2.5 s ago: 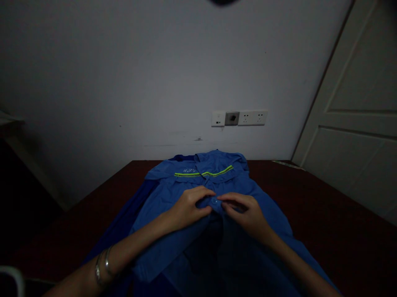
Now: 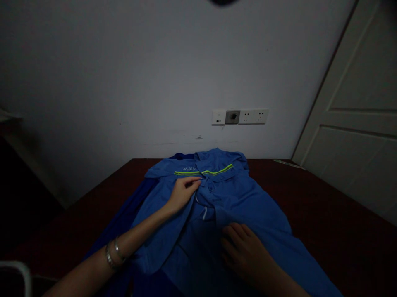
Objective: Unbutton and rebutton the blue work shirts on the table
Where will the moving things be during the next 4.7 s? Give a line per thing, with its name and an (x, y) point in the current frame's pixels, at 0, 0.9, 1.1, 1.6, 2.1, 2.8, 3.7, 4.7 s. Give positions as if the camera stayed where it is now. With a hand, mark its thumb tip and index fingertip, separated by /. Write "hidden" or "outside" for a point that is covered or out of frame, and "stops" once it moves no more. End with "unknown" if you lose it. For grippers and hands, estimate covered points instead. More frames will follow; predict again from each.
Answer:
left hand: (200, 182)/(202, 178) (208, 185)/(211, 183) (215, 194)/(219, 193) (217, 200)/(217, 196) (218, 204)/(219, 204) (215, 205)/(217, 204) (211, 202)/(216, 200) (216, 203)/(218, 199)
right hand: (224, 251)/(222, 245) (236, 185)/(234, 186) (231, 187)/(229, 188) (228, 191)/(226, 192) (225, 196)/(223, 198) (224, 197)/(221, 200) (221, 206)/(218, 198) (223, 206)/(218, 202)

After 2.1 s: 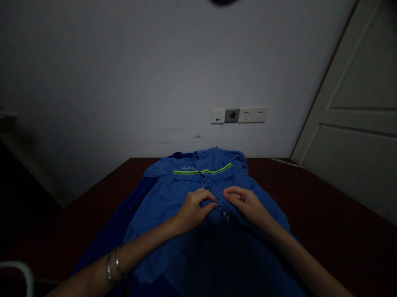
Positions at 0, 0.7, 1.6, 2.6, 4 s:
right hand: (224, 196)/(222, 197) (223, 197)/(220, 199) (220, 206)/(217, 198) (222, 206)/(217, 201) (222, 200)/(217, 202)

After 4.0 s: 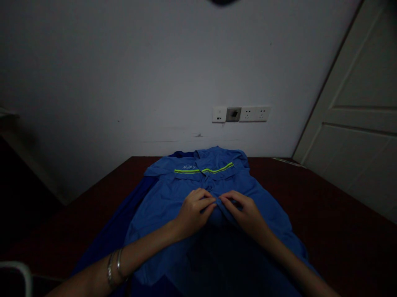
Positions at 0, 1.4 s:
right hand: (224, 200)/(219, 202) (223, 212)/(217, 207)

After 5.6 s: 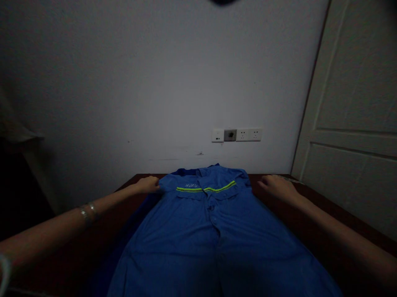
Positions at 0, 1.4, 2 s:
light blue work shirt with neon stripe: (215, 226) (209, 217) (210, 213)
left hand: (159, 187)/(156, 188) (187, 185)/(187, 181) (184, 157)/(184, 159)
right hand: (259, 182)/(264, 185) (223, 167)/(224, 167) (236, 154)/(236, 156)

